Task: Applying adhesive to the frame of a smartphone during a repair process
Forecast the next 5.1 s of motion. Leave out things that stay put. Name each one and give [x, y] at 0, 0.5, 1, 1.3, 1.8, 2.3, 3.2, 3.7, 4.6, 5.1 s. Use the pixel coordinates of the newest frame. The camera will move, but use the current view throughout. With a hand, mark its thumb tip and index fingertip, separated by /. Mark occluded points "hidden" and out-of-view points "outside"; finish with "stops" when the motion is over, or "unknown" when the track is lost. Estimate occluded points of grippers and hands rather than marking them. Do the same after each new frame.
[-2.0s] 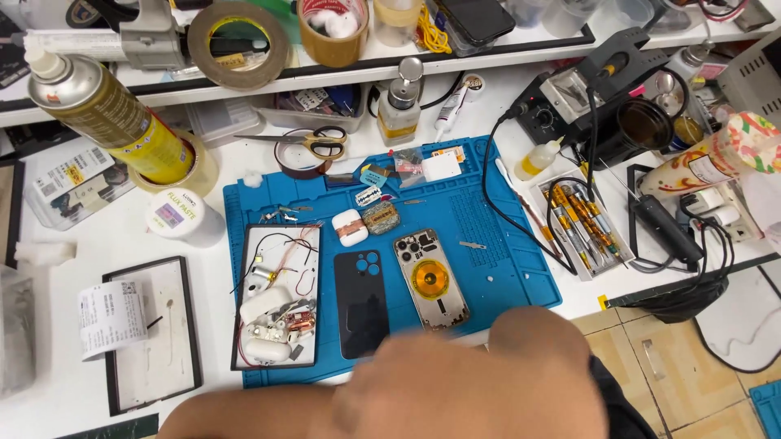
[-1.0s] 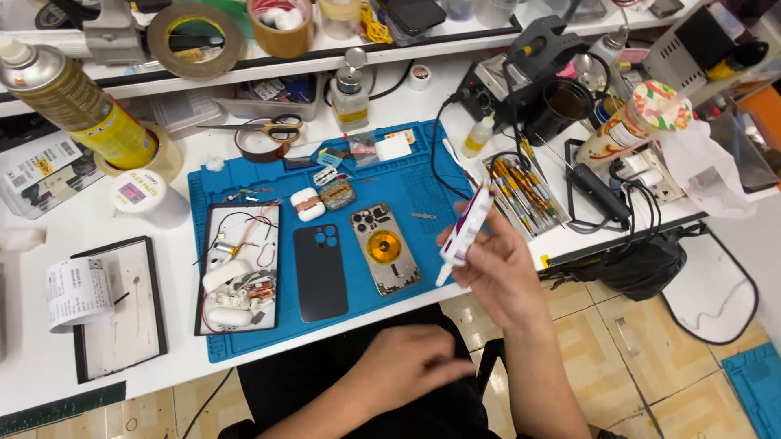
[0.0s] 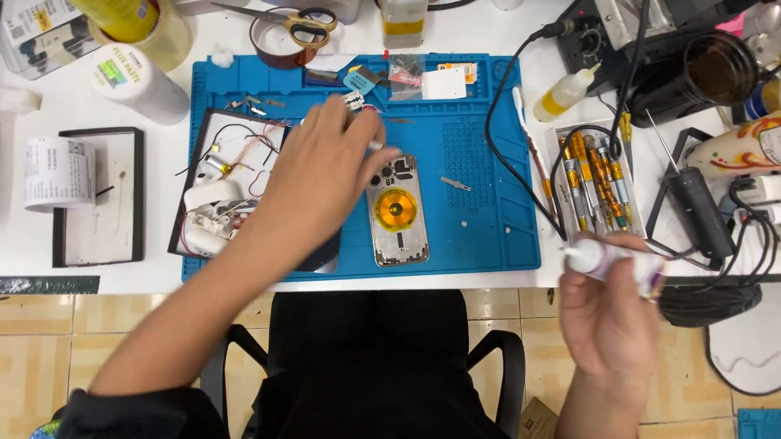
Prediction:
white and purple glue tube: [614, 263] [561, 287] [556, 295] [508, 256] [505, 292] [514, 268] [486, 220] [484, 222] stops
small white glue cap: [376, 145] [391, 119] [405, 94] stops
left hand: [395, 153]/[375, 143] [422, 133]/[421, 112] [461, 298]/[480, 258] [463, 270]/[459, 219] [545, 248]/[567, 287] [451, 208]/[482, 269] [452, 230]/[448, 189] [437, 218]/[436, 183] [445, 224]/[438, 185] [452, 228]/[441, 187]
right hand: [622, 264]/[615, 241] [561, 289]/[552, 262] [489, 250]/[515, 233] [447, 214]/[473, 191] [476, 257]/[504, 218] [470, 237]/[493, 205] [416, 167]/[437, 152] stops

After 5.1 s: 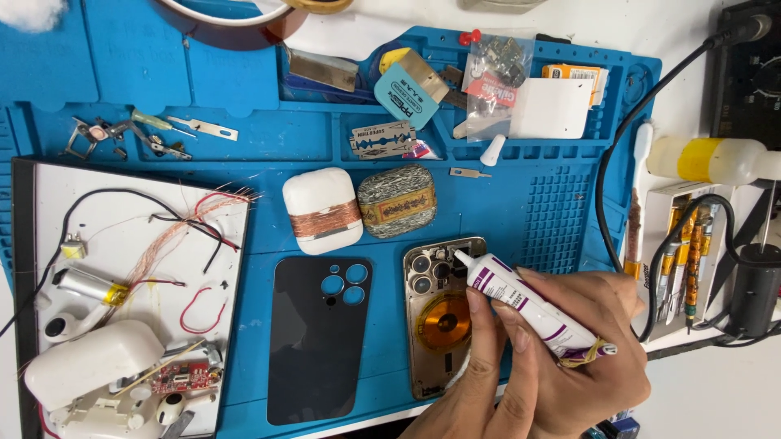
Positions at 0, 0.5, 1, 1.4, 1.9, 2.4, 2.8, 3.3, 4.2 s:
white and purple glue tube: [532, 307] [533, 306] [536, 305] [541, 305] [544, 308] [546, 313] [550, 314] [556, 319] [530, 324]
left hand: [552, 410]/[539, 339] [555, 411]/[540, 337] [553, 403]/[541, 335] [555, 404]/[544, 334] [556, 409]/[544, 337] [564, 425]/[550, 343] [571, 429]/[554, 344] [575, 437]/[558, 352] [531, 377]/[558, 362]
right hand: [498, 291]/[527, 274] [497, 288]/[528, 273] [501, 285]/[529, 271] [508, 286]/[536, 270] [511, 286]/[537, 272] [511, 292]/[537, 277] [515, 291]/[540, 279] [523, 296]/[544, 284] [500, 310]/[520, 295]

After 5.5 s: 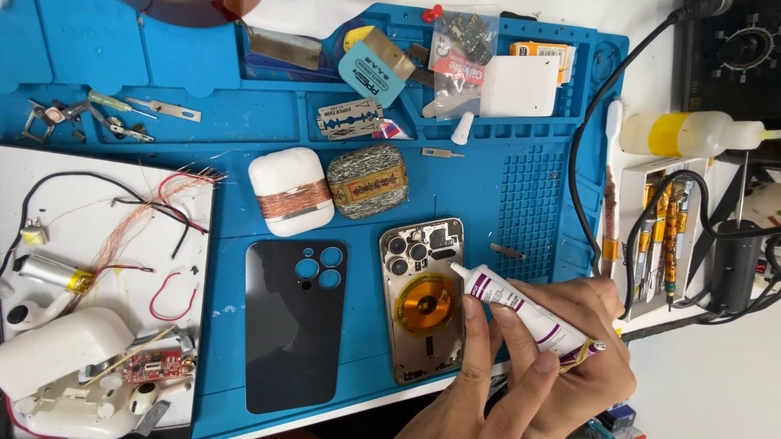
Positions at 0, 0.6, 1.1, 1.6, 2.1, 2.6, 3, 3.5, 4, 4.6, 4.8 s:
white and purple glue tube: [526, 313] [528, 320] [511, 322] [500, 327] [477, 337] [484, 339] [479, 349] [474, 367] [476, 384] [495, 388] [497, 388]
left hand: [548, 398]/[553, 354] [535, 380]/[562, 356] [509, 363]/[545, 354] [500, 367]/[537, 353] [447, 346]/[495, 334] [516, 417]/[526, 381] [495, 394]/[530, 386] [504, 424]/[524, 404] outside/[517, 427] outside/[533, 434] outside/[537, 435]
right hand: [498, 294]/[516, 283] [500, 302]/[521, 295] [483, 305]/[507, 294] [470, 314]/[493, 297] [445, 317]/[470, 304] [451, 322]/[477, 308] [449, 330]/[473, 319] [447, 347]/[466, 339] [451, 365]/[469, 354] [469, 368]/[488, 362] [473, 370]/[492, 364]

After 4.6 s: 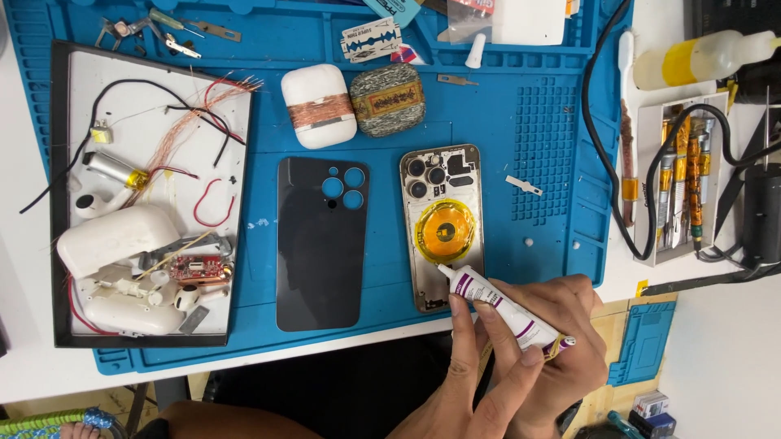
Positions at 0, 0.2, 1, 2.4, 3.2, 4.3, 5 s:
white and purple glue tube: [504, 309] [507, 311] [501, 326] [515, 345] [513, 339] [531, 330] [531, 319]
left hand: [546, 425]/[543, 350] [543, 422]/[549, 355] [524, 419]/[538, 367] [536, 435]/[556, 388] [541, 433]/[562, 387] outside/[568, 379] [551, 421]/[567, 364]
right hand: [478, 291]/[497, 285] [483, 296]/[501, 289] [475, 308]/[493, 301] [488, 326]/[507, 324] [487, 322]/[508, 316] [507, 309]/[523, 307] [506, 299]/[520, 297]

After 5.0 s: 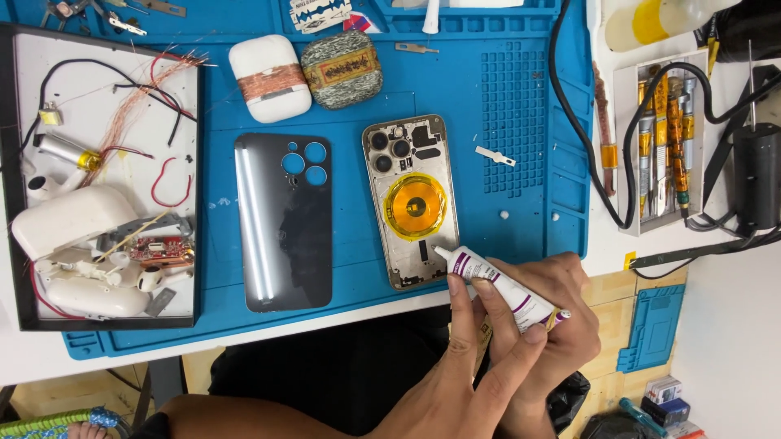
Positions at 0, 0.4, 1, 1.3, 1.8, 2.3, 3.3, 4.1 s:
white and purple glue tube: [503, 288] [517, 274] [521, 260] [521, 251] [521, 230] [509, 212] hidden [490, 196]
left hand: [525, 389]/[537, 329] [547, 412]/[549, 317] [551, 399]/[551, 303] [547, 375]/[550, 289] [547, 365]/[548, 270] [545, 362]/[537, 249] [537, 431]/[584, 344] [504, 380]/[530, 294]
right hand: [478, 269]/[492, 266] [497, 255]/[506, 253] [499, 241]/[508, 240] [499, 231]/[509, 231] [500, 212]/[508, 210] [489, 193]/[496, 192] [690, 289]/outside [449, 185]/[481, 164]

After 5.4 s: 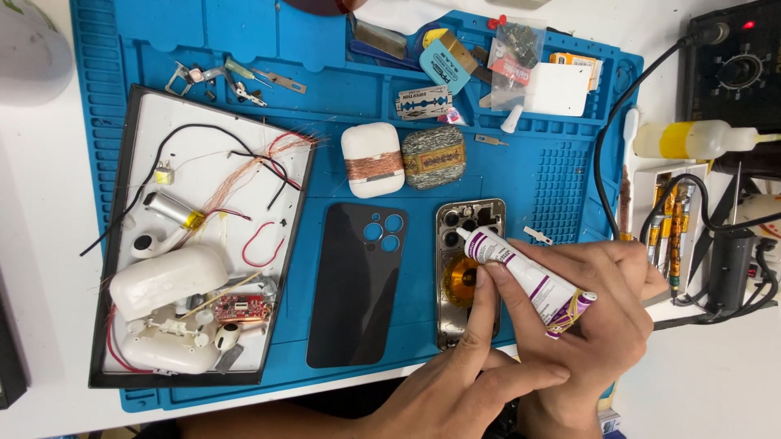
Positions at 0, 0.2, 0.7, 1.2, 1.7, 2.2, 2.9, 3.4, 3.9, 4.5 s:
white and purple glue tube: [525, 276] [524, 275] [573, 278] [618, 280] [567, 253] [569, 256] [682, 423] [559, 390] stops
left hand: outside/[563, 367] outside/[562, 367] outside/[583, 363] outside/[602, 402] outside/[614, 354] outside/[614, 345] outside/[634, 430] outside stops
right hand: [489, 252]/[519, 243] [489, 252]/[518, 244] [643, 285]/[661, 281] [588, 258]/[616, 255] [535, 235]/[563, 229] [540, 236]/[563, 233] [643, 388]/[657, 393] [530, 368]/[550, 366] [529, 358]/[547, 359] [528, 361]/[548, 362]

